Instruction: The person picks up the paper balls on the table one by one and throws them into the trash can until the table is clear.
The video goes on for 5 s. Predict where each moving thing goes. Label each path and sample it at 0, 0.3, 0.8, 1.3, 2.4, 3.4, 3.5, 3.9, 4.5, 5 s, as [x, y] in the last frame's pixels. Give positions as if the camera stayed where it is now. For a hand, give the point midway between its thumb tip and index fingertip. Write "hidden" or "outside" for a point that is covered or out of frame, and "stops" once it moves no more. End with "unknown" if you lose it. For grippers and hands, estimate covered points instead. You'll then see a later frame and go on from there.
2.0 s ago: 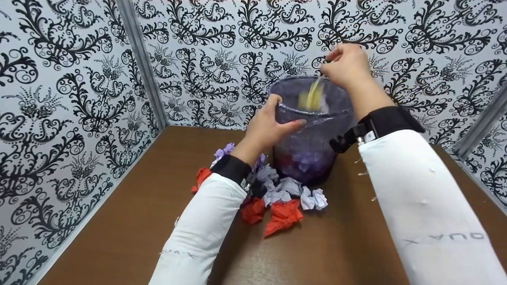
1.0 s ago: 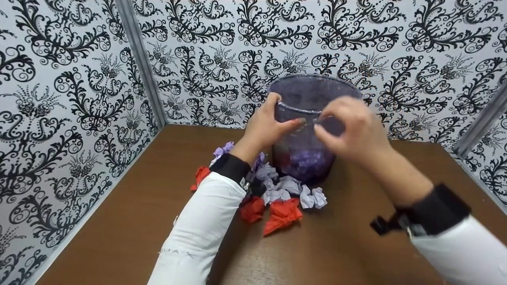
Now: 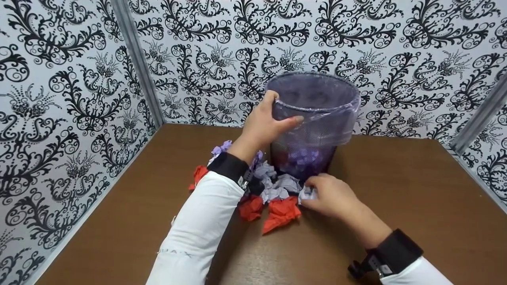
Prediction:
white crumpled paper ball: [308, 194] [309, 195] [314, 188] [327, 170] [337, 72] hidden hidden hidden hidden hidden
right hand: [307, 197] [312, 199] [318, 194] [331, 177] [340, 79] [335, 85] [331, 84] [309, 124] [279, 198] [277, 224]

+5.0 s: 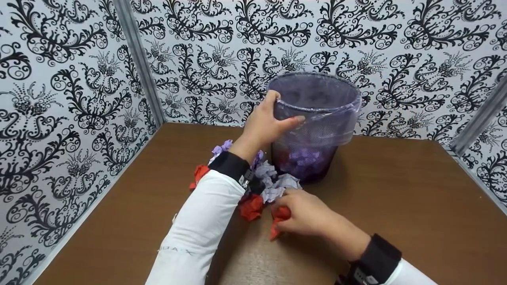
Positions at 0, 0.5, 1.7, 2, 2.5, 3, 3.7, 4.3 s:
red crumpled paper ball: [280, 219] [284, 220] [289, 206] [303, 187] [326, 102] [323, 50] [295, 92] hidden
right hand: [278, 223] [285, 224] [294, 209] [306, 192] [326, 110] [323, 57] [303, 80] [296, 89]

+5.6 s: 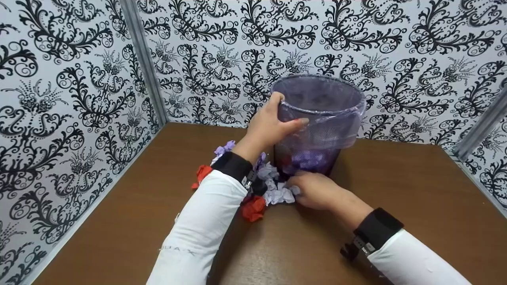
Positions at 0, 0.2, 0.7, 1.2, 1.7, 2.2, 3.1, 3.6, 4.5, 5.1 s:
white crumpled paper ball: [293, 189] [298, 188] [307, 176] [322, 134] [331, 61] [340, 54] hidden hidden hidden hidden
white crumpled paper ball: [278, 195] [278, 195] [278, 195] [278, 195] [278, 195] [278, 195] [278, 195] [278, 195] [283, 196] [288, 200]
right hand: [294, 194] [299, 193] [314, 185] [325, 142] [334, 71] [345, 60] [317, 100] [299, 164] [287, 199] [293, 204]

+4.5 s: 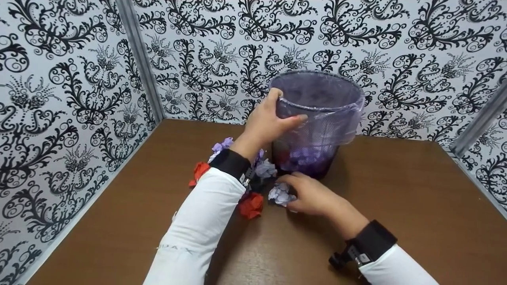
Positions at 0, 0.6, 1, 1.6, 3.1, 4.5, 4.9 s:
white crumpled paper ball: [281, 194] [286, 198] [288, 194] [311, 172] [314, 67] hidden hidden
right hand: [285, 196] [291, 201] [294, 199] [313, 178] [312, 68] [329, 120] [330, 121]

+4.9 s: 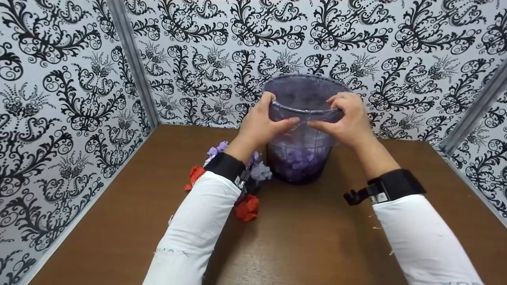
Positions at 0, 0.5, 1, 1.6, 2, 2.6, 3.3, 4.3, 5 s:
red crumpled paper ball: [194, 175] [194, 175] [194, 175] [194, 175] [194, 175] [194, 175] [194, 175] [204, 174] [236, 110]
left hand: [290, 114] [290, 113] [291, 113] [290, 106] [285, 102] [266, 102] [212, 157] [203, 178] [235, 121]

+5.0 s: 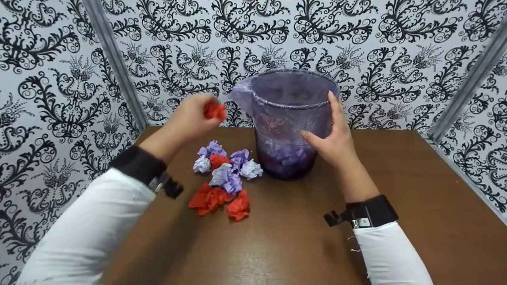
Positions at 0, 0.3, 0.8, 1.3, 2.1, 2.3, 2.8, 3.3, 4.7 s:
red crumpled paper ball: [215, 111] [237, 84] [265, 76] [282, 80] hidden hidden hidden hidden hidden
left hand: [221, 121] [247, 90] [272, 76] [286, 81] [274, 82] [258, 95] [221, 154] [216, 187] [211, 200]

